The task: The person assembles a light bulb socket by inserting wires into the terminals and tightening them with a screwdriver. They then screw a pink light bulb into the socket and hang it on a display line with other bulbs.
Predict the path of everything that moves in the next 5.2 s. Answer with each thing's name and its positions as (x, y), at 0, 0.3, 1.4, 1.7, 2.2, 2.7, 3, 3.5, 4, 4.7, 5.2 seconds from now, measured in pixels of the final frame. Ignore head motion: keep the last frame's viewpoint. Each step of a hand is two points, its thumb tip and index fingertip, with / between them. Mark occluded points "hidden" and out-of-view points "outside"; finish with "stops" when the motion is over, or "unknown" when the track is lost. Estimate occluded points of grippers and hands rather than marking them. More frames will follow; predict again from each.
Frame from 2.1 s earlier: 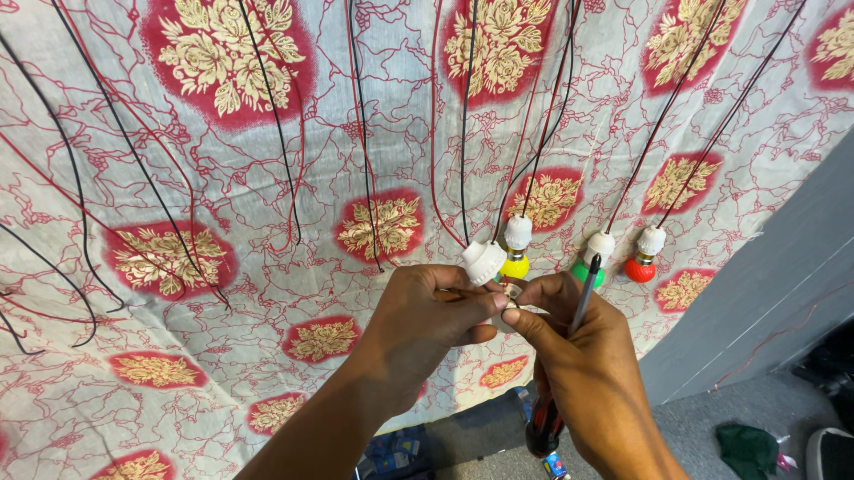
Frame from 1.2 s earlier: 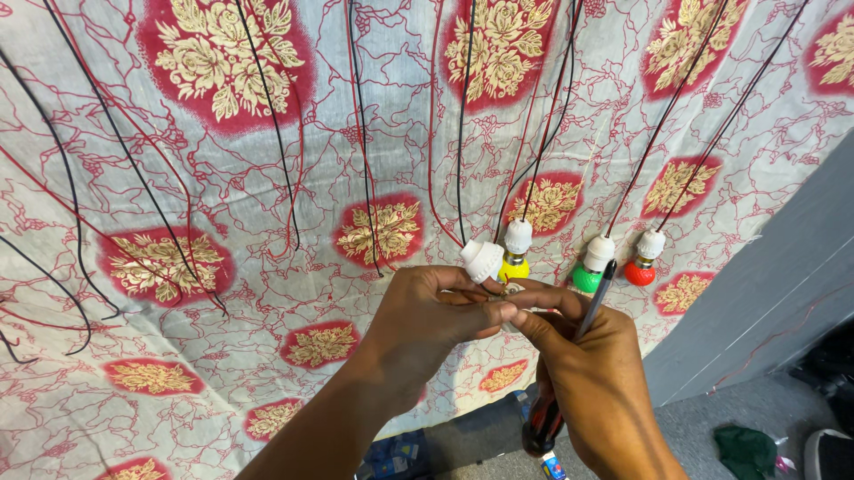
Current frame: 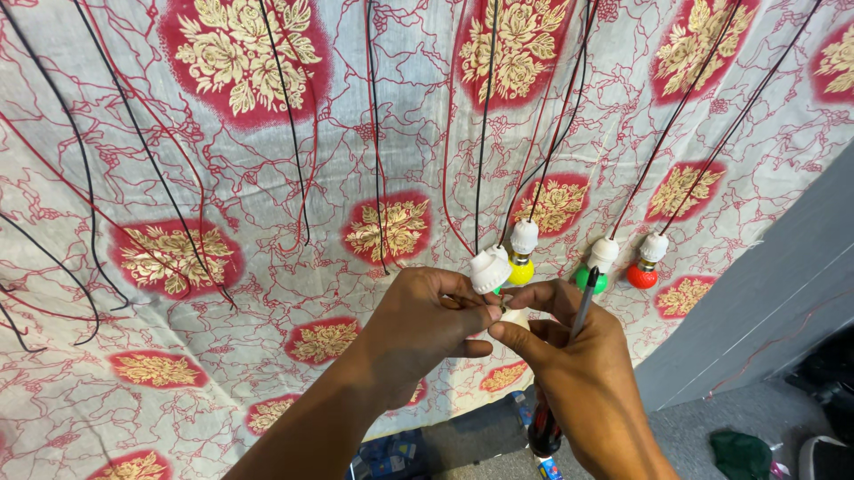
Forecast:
red and black screwdriver: (567, 363) (569, 362) (571, 355) (569, 356) (560, 360) (561, 354) (557, 356) (540, 360) (528, 371) (521, 375) (512, 378)
white bulb socket body: (511, 320) (510, 321) (510, 324) (500, 328) (494, 323) (494, 319) (493, 316) (485, 306) (470, 316) (466, 306) (463, 303)
white socket cap: (490, 269) (493, 276) (473, 285) (468, 278) (471, 280) (464, 273) (463, 271) (461, 283) (451, 295) (438, 291) (434, 282)
red and black wire pair: (466, 136) (474, 139) (468, 140) (466, 138) (475, 138) (452, 136) (446, 133) (415, 128) (417, 135) (409, 137) (386, 134)
left hand: (493, 311)/(496, 317) (495, 314)/(497, 319) (483, 316)/(496, 298) (481, 310)/(487, 302) (473, 296)/(479, 301) (474, 299)/(483, 290) (459, 294)/(470, 268) (462, 303)/(475, 272) (450, 312)/(465, 285) (437, 307)/(457, 279) (425, 304)/(451, 272)
right hand: (495, 326)/(508, 308) (496, 329)/(511, 303) (494, 314)/(509, 296) (493, 322)/(503, 313) (485, 322)/(491, 315) (493, 313)/(501, 311) (491, 313)/(498, 307) (472, 315)/(493, 300) (458, 329)/(467, 302) (456, 315)/(471, 288) (466, 310)/(474, 294)

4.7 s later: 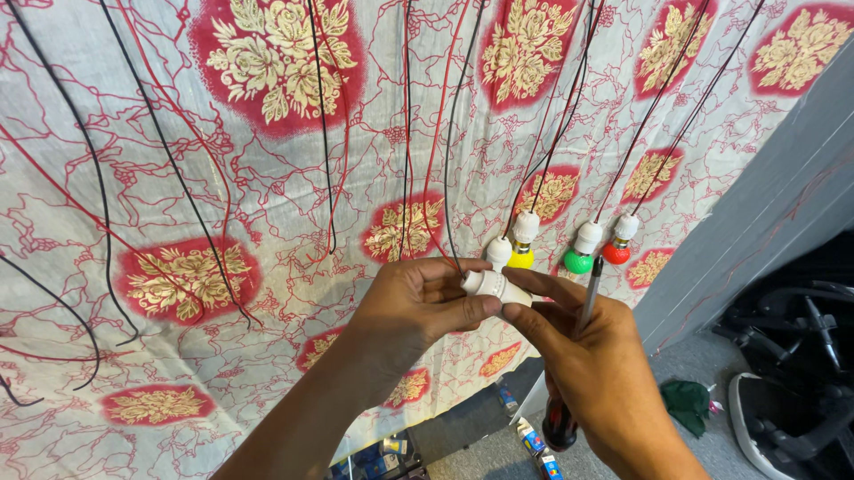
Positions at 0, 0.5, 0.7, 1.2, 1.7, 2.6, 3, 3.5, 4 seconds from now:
red and black screwdriver: (576, 355) (570, 359) (567, 367) (566, 371) (562, 374) (562, 369) (559, 372) (545, 374) (544, 373)
white bulb socket body: (512, 297) (512, 294) (506, 302) (509, 303) (503, 297) (504, 295) (503, 294) (497, 301) (491, 302)
red and black wire pair: (443, 136) (423, 134) (424, 132) (424, 131) (431, 135) (437, 134) (446, 131) (466, 129) (459, 131)
left hand: (493, 301)/(495, 272) (483, 299)/(493, 266) (485, 301)/(496, 269) (486, 301)/(497, 276) (478, 293)/(488, 284) (475, 286)/(490, 279) (476, 279)/(496, 285) (480, 288)/(504, 287) (470, 281)/(499, 287)
right hand: (506, 307)/(509, 280) (518, 301)/(513, 285) (532, 284)/(513, 304) (544, 296)/(505, 335) (535, 292)/(506, 328) (500, 307)/(500, 295) (497, 314)/(494, 319) (480, 314)/(485, 315) (498, 307)/(496, 300)

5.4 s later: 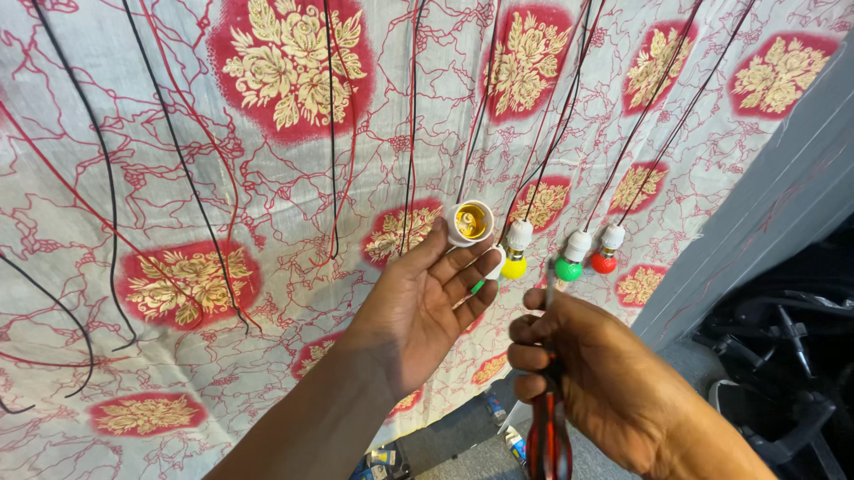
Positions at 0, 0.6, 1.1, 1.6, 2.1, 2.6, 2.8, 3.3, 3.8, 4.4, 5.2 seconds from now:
red and black screwdriver: (548, 387) (510, 404) (595, 275) (698, 171) (686, 188) (682, 190) (674, 190) (663, 190) (646, 190) (656, 185) (633, 184)
white bulb socket body: (470, 223) (478, 207) (443, 192) (487, 204) (519, 210) (518, 211) (511, 213) (511, 216) (506, 225) (505, 221) (485, 231)
red and black wire pair: (480, 109) (482, 105) (472, 93) (489, 91) (494, 94) (495, 102) (489, 105) (489, 110) (485, 112) (488, 104) (487, 103)
left hand: (434, 230)/(464, 235) (452, 207)/(472, 222) (420, 203)/(440, 206) (461, 209)/(484, 208) (490, 216)/(511, 217) (491, 218)/(518, 215) (484, 221)/(512, 216) (483, 215)/(510, 220) (483, 224)/(509, 230) (482, 220)/(509, 226) (460, 228)/(484, 231)
right hand: (544, 302)/(537, 312) (488, 367)/(471, 341) (620, 311)/(622, 262) (741, 167)/(835, 101) (708, 191)/(778, 146) (703, 193)/(767, 157) (697, 194)/(758, 158) (679, 195)/(744, 145) (677, 189)/(724, 132) (675, 187)/(730, 110) (659, 184)/(716, 104)

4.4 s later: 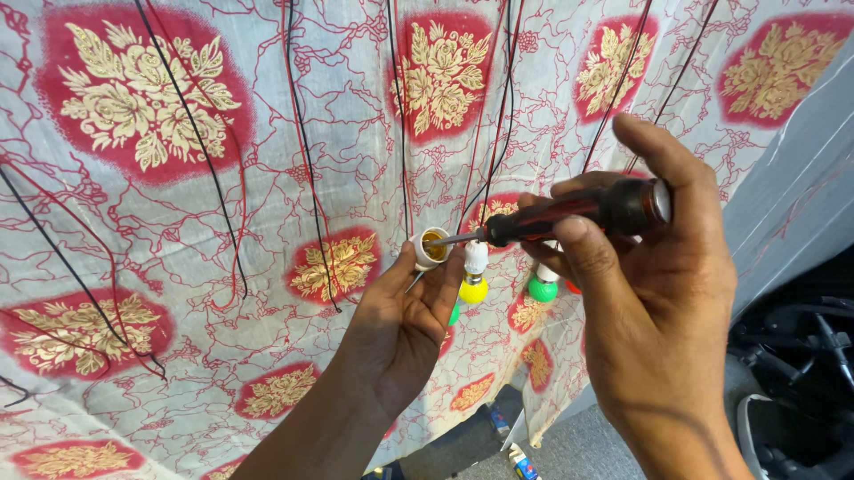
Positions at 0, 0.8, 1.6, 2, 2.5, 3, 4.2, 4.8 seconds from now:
red and black screwdriver: (544, 221) (500, 225) (486, 257) (463, 256) (470, 269) (474, 271) (477, 259) (462, 261)
white bulb socket body: (431, 247) (411, 257) (400, 260) (399, 266) (401, 264) (401, 266) (393, 268) (388, 264)
red and black wire pair: (403, 120) (405, 119) (386, 119) (385, 130) (388, 128) (388, 127) (407, 119) (412, 117)
left hand: (404, 246)/(437, 252) (384, 255)/(410, 258) (375, 250)/(395, 261) (373, 257)/(394, 267) (373, 256)/(395, 266) (374, 255)/(395, 266) (364, 248)/(397, 274) (361, 249)/(394, 269)
right hand: (563, 225)/(622, 131) (523, 228)/(584, 129) (512, 266)/(587, 165) (480, 276)/(557, 177) (492, 280)/(562, 175) (499, 287)/(592, 164) (493, 268)/(571, 163) (484, 267)/(550, 177)

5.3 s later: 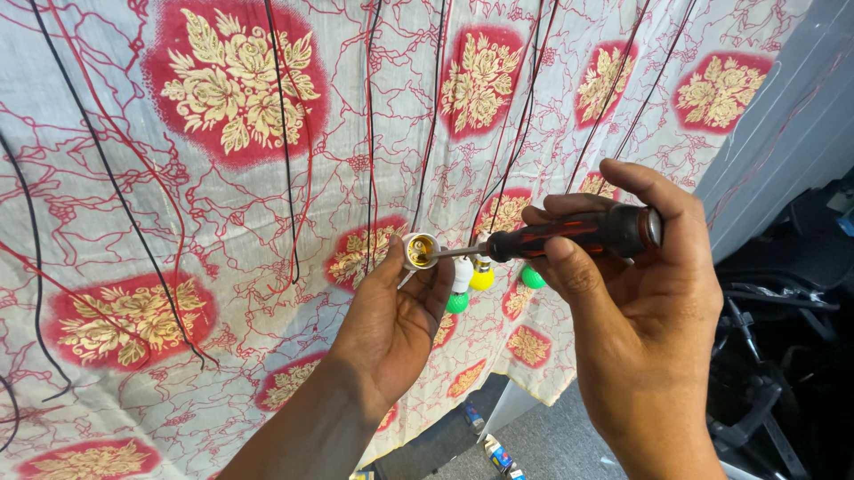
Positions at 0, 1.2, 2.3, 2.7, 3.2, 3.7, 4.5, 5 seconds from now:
red and black screwdriver: (536, 240) (536, 258) (574, 249) (516, 342) (498, 353) (503, 351) (524, 329) (532, 335)
white bulb socket body: (420, 252) (427, 253) (427, 270) (461, 308) (471, 314) (468, 323) (468, 307) (479, 310)
white socket cap: hidden hidden (403, 255) (441, 288) (446, 295) (458, 298) (454, 277) (438, 255)
red and black wire pair: (432, 123) (430, 124) (421, 129) (437, 154) (422, 163) (445, 162) (449, 153) (432, 142)
left hand: (394, 240)/(415, 250) (399, 243)/(425, 251) (413, 254)/(422, 258) (447, 301)/(456, 298) (465, 308)/(473, 315) (452, 303)/(477, 309) (442, 280)/(452, 288) (411, 242)/(443, 257)
right hand: (559, 242)/(608, 170) (535, 269)/(596, 245) (654, 237)/(641, 250) (509, 356)/(490, 332) (502, 325)/(475, 333) (493, 314)/(469, 328) (495, 297)/(483, 304) (506, 308)/(496, 316)

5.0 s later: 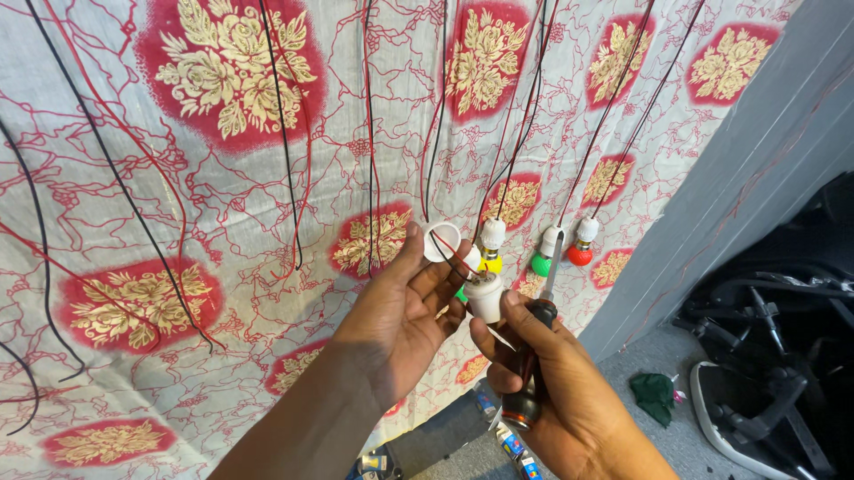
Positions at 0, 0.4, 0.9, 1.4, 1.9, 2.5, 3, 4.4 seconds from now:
red and black screwdriver: (539, 324) (540, 321) (536, 322) (529, 322) (538, 321) (541, 320) (543, 315) (610, 156)
white bulb socket body: (484, 297) (485, 299) (478, 300) (471, 300) (481, 285) (479, 280) (452, 264) (477, 270)
white socket cap: (442, 241) (453, 248) (457, 261) (445, 254) (464, 251) (482, 244) (442, 228) (473, 231)
red and black wire pair: (435, 123) (433, 126) (438, 132) (436, 132) (463, 131) (496, 128) (451, 117) (487, 108)
left hand: (413, 227)/(448, 243) (439, 239)/(454, 245) (443, 260)/(454, 247) (448, 245)/(453, 242) (505, 298)/(481, 224) (494, 295)/(488, 263) (472, 280)/(455, 247) (499, 285)/(487, 248)
right hand: (512, 296)/(502, 304) (517, 299)/(502, 296) (510, 295)/(494, 301) (499, 301)/(479, 292) (514, 303)/(508, 297) (514, 304)/(505, 296) (530, 335)/(531, 305) (648, 106)/(679, 47)

